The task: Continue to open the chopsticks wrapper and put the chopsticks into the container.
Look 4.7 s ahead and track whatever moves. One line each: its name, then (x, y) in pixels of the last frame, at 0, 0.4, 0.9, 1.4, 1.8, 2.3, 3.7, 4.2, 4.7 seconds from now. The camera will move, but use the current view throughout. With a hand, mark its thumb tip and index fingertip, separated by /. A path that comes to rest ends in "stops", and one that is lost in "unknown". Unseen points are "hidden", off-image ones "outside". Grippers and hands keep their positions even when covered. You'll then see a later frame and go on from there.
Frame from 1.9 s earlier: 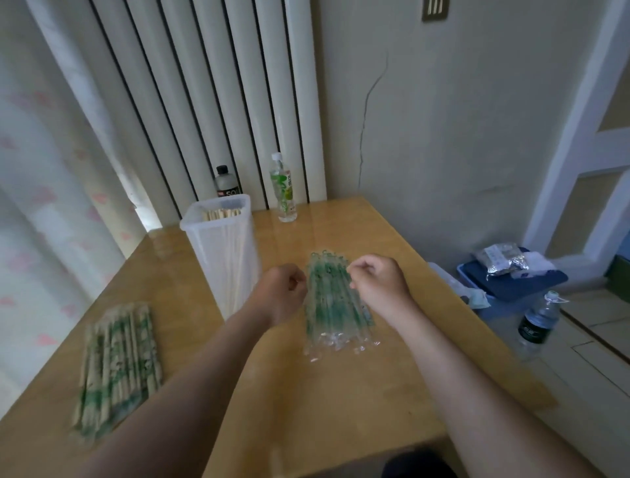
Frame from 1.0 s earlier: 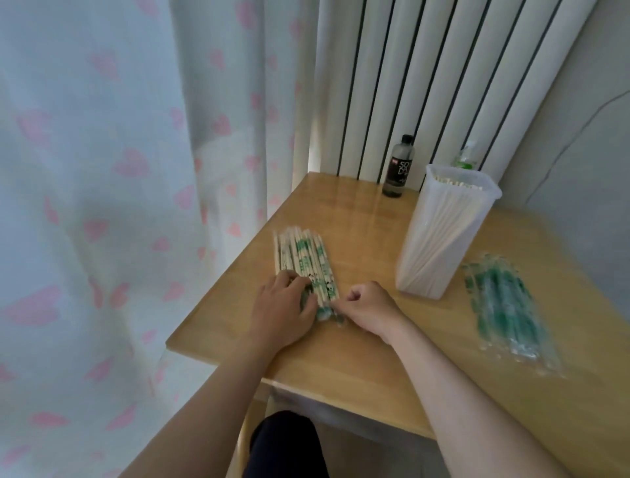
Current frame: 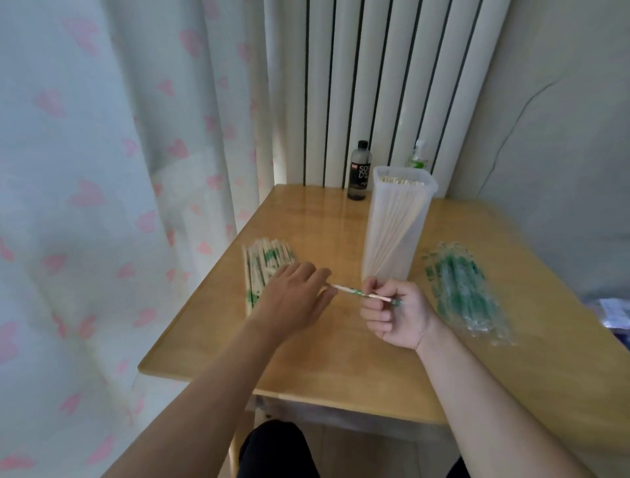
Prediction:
pair of wooden chopsticks: (346, 290) (388, 273) (420, 269) (435, 269) (440, 275) (496, 268) hidden hidden hidden
clear green-printed chopstick wrapper: (346, 290) (388, 273) (407, 270) (403, 275) (377, 279) (360, 250) (358, 193) (439, 271) (444, 272)
left hand: (332, 286)/(321, 277) (389, 277)/(369, 284) (408, 269)/(388, 280) (412, 271)/(394, 272) (439, 279)/(413, 279) (412, 231)/(392, 243) (373, 185)/(379, 199) (459, 243)/(467, 248) (464, 246)/(448, 240)
right hand: (372, 299)/(364, 293) (416, 264)/(400, 266) (440, 259)/(429, 260) (444, 264)/(435, 266) (481, 265)/(468, 266) (543, 265)/(532, 269) (442, 154)/(435, 171) (520, 208)/(508, 217) (519, 294)/(522, 308)

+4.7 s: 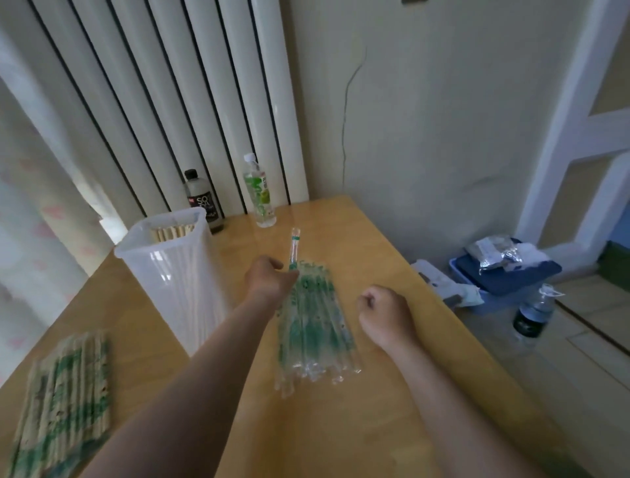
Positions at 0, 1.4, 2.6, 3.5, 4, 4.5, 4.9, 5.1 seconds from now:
clear green-printed chopstick wrapper: (289, 301) (285, 326) hidden hidden hidden hidden hidden hidden
pair of wooden chopsticks: hidden hidden hidden (98, 389) (82, 406) (178, 343) (195, 335) (192, 335)
clear green-printed chopstick wrapper: hidden hidden hidden (98, 389) (82, 406) (178, 343) (191, 338) (182, 344)
left hand: (296, 268)/(280, 265) (287, 285)/(276, 284) (124, 403)/(128, 391) (59, 441)/(72, 413) (109, 402)/(107, 366) (177, 353)/(172, 357) (184, 353)/(164, 374) (191, 347)/(177, 364)
right hand: (364, 299)/(368, 314) (363, 300)/(363, 313) (165, 383)/(169, 404) (128, 400)/(123, 406) (151, 380)/(138, 387) (184, 329)/(172, 328) (216, 305)/(208, 306) (191, 324)/(182, 327)

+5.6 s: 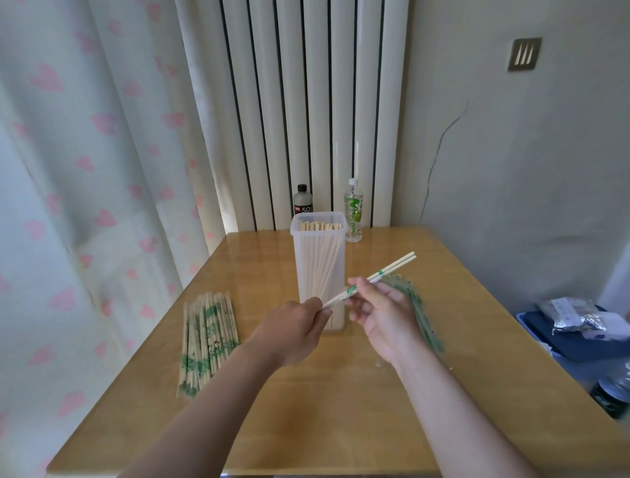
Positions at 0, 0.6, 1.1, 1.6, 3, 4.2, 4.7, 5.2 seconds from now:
pair of wooden chopsticks: (358, 287) (360, 300) (408, 303) (376, 184) hidden hidden hidden hidden
clear green-printed chopstick wrapper: (327, 305) (306, 313) (294, 274) (289, 201) (381, 311) hidden hidden hidden
left hand: (327, 310)/(313, 321) (345, 303)/(334, 304) (320, 259)/(313, 274) (297, 196)/(303, 214) (384, 274)/(376, 274) (362, 305)/(361, 313) (231, 343)/(233, 341) (217, 364)/(215, 354)
right hand: (354, 283)/(347, 285) (393, 287)/(385, 288) (442, 296)/(438, 298) (407, 162)/(399, 172) (448, 316)/(451, 326) (409, 301)/(400, 311) (278, 343)/(270, 359) (218, 360)/(242, 372)

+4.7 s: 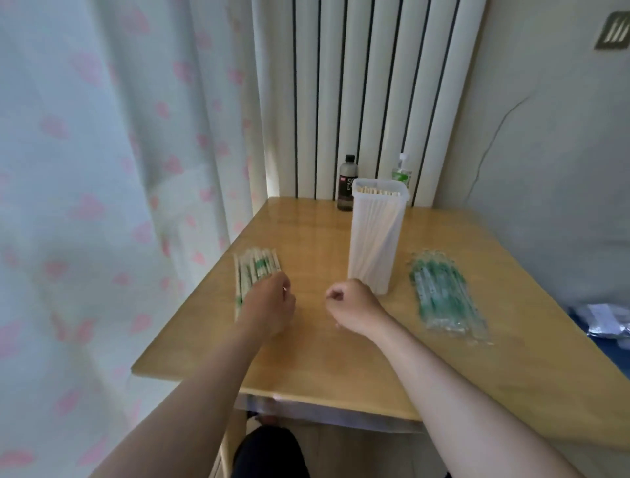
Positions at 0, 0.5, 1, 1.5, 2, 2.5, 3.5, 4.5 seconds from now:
pair of wooden chopsticks: hidden (279, 283) (280, 284) (290, 281) (339, 284) (373, 280) (392, 276) (472, 277)
clear green-printed chopstick wrapper: hidden (279, 283) (280, 284) (290, 281) (339, 284) (370, 281) (360, 284) (370, 233)
left hand: (286, 291)/(287, 290) (270, 308)/(267, 301) (268, 307)/(266, 299) (270, 306)/(267, 299) (333, 287)/(327, 278) (372, 281)/(358, 293) (387, 282)/(388, 264) (405, 227)/(396, 228)
right hand: (330, 296)/(322, 309) (273, 304)/(295, 317) (294, 301)/(296, 307) (314, 301)/(303, 298) (387, 279)/(388, 283) (385, 272)/(375, 271) (400, 269)/(394, 271) (515, 267)/(501, 271)

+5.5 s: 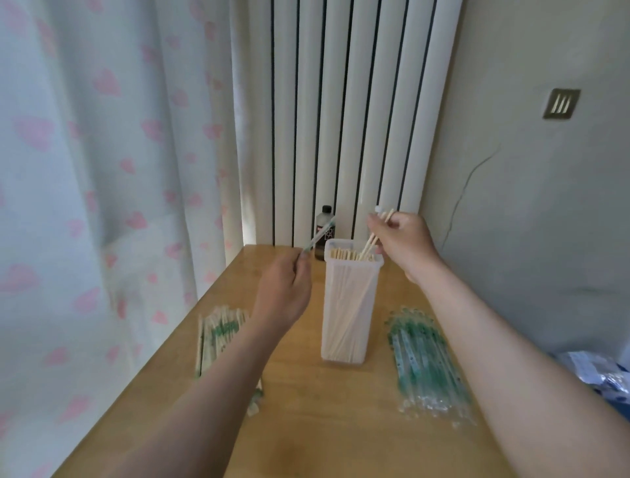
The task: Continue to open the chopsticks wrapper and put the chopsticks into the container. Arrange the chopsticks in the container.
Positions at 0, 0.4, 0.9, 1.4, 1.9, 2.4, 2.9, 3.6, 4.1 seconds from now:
tall translucent plastic container: (349, 301) (349, 301) (349, 301) (349, 301) (349, 301) (349, 301) (349, 301) (361, 282) (370, 281)
clear green-printed chopstick wrapper: (301, 255) (313, 268) (386, 338) (403, 346) (395, 358) hidden hidden hidden hidden
left hand: (303, 251)/(310, 272) (317, 267)/(324, 280) (398, 307)/(411, 317) (414, 316)/(403, 310) (415, 315)/(404, 319) (404, 313)/(412, 324) (311, 286)/(313, 293) (350, 254)/(348, 242) (356, 254)/(355, 243)
right hand: (370, 214)/(371, 234) (388, 233)/(373, 232) (440, 275)/(426, 275) (471, 363)/(464, 363) (471, 363)/(465, 366) (467, 324)/(455, 325) (381, 285)/(377, 292) (382, 281)/(360, 281) (395, 273)/(370, 276)

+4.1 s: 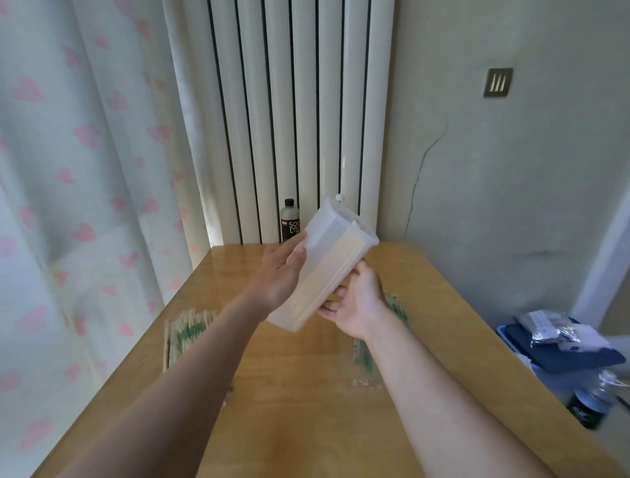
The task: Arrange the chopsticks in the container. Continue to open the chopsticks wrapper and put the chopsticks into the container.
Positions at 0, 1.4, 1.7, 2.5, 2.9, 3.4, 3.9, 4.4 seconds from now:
tall translucent plastic container: (321, 266) (297, 292) stops
left hand: (305, 241)/(306, 231) (287, 332)/(282, 313) (286, 343)/(282, 322) (196, 367)/(205, 351) (191, 381)/(199, 366) (195, 380)/(201, 371) (200, 378)/(191, 348) (206, 375)/(206, 373)
right hand: (347, 256)/(325, 262) (326, 305)/(319, 306) (324, 327)/(319, 322) (267, 367)/(261, 369) (206, 386)/(219, 397) (231, 380)/(229, 382) (236, 376)/(231, 376) (265, 355)/(258, 359)

